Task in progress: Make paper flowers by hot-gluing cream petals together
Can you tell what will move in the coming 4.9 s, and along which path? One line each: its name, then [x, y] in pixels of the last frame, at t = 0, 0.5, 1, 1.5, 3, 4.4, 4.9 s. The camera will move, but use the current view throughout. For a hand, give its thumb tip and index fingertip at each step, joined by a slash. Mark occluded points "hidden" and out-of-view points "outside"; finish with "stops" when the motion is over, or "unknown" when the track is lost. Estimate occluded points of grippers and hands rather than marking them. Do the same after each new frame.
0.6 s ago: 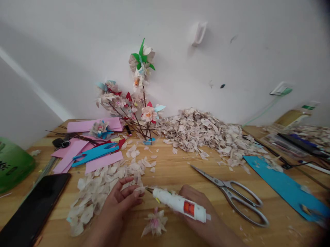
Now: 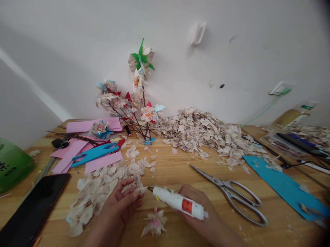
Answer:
white hot glue gun: [179, 203] [185, 203] [182, 200] [182, 188] [186, 176] stops
cream paper flower with pink center: [155, 222] [155, 222] [155, 222] [155, 222] [166, 211] [165, 207] [165, 214]
right hand: [177, 203]/[185, 212] [178, 203]/[188, 211] [178, 202]/[186, 210] [179, 191]/[182, 196] [167, 215]/[166, 182] [168, 211]/[167, 183] [166, 213]/[165, 184]

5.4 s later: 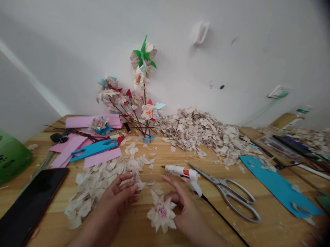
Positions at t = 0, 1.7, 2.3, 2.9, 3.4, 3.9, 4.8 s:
cream paper flower with pink center: [162, 213] hidden hidden [166, 221] [165, 214] [165, 213] [164, 206]

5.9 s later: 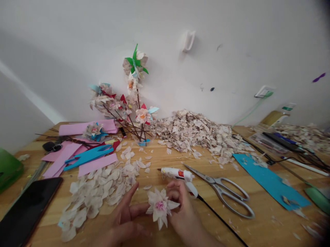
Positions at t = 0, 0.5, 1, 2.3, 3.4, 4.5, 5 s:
cream paper flower with pink center: [160, 207] [160, 206] [149, 218] [153, 222] stops
left hand: [145, 233]/[136, 183] [140, 228]/[134, 182] [111, 175]/[103, 165] [115, 191]/[126, 174] [114, 187]/[125, 173] [101, 203]/[127, 178] [120, 193]/[129, 175]
right hand: [160, 208]/[168, 190] [161, 209]/[167, 191] [164, 219]/[152, 192] [176, 199]/[166, 185] [180, 205]/[175, 203] [201, 193]/[190, 177] [178, 183]/[177, 181]

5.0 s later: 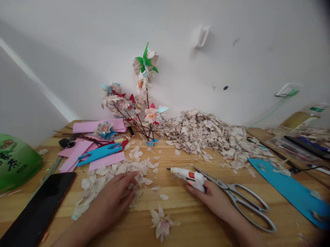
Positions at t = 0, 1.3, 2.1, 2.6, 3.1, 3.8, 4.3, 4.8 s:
cream petal: [138, 178] [143, 190] [156, 214] [161, 216] [161, 215] [162, 218] [164, 216] [160, 210]
left hand: [129, 192]/[138, 174] [144, 189]/[134, 173] [156, 211]/[146, 181] [161, 215]/[150, 188] [160, 209]/[147, 185] [163, 215]/[152, 187] [162, 215]/[152, 187] [159, 208]/[147, 182]
right hand: [188, 185]/[186, 183] [186, 185]/[186, 178] [175, 227]/[175, 200] [170, 218]/[172, 200] [169, 216]/[173, 203] [169, 219]/[169, 210] [170, 214]/[169, 209] [172, 210]/[174, 205]

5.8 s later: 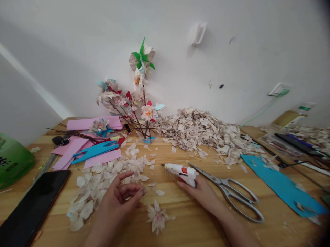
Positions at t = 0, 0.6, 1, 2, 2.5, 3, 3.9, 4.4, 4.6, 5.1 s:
white hot glue gun: [182, 171] [183, 170] [183, 170] [183, 170] [183, 170] [183, 170] [187, 182] [176, 202] stops
cream petal: [143, 190] [153, 207] [161, 221] [159, 206] [158, 213] [160, 216] [139, 187] stops
left hand: [145, 187]/[133, 173] [142, 230]/[157, 222] [146, 227]/[159, 211] [153, 199]/[147, 186] [156, 212]/[148, 190] [158, 209]/[151, 192] [141, 186]/[131, 174] stops
right hand: [179, 181]/[178, 174] [201, 194]/[202, 179] [172, 222]/[171, 196] [172, 212]/[170, 204] [171, 216]/[172, 199] [168, 214]/[172, 192] [177, 188]/[175, 183] [169, 207]/[177, 211] stops

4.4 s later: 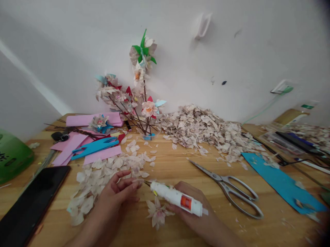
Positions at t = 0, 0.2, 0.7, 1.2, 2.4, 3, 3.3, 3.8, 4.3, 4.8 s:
white hot glue gun: [176, 198] [176, 198] [176, 199] [176, 198] [177, 199] [188, 168] [188, 165] stops
cream paper flower with pink center: [158, 213] [158, 213] [158, 213] [158, 213] [158, 213] [158, 213] [158, 213] [158, 213] [170, 203] [170, 201]
right hand: [170, 203]/[177, 208] [169, 203]/[177, 207] [169, 204]/[177, 207] [168, 203]/[177, 207] [169, 203]/[177, 207] [181, 174]/[181, 168] [183, 171]/[184, 165] [171, 203]/[156, 181] [166, 205]/[166, 176] [167, 204]/[167, 177]

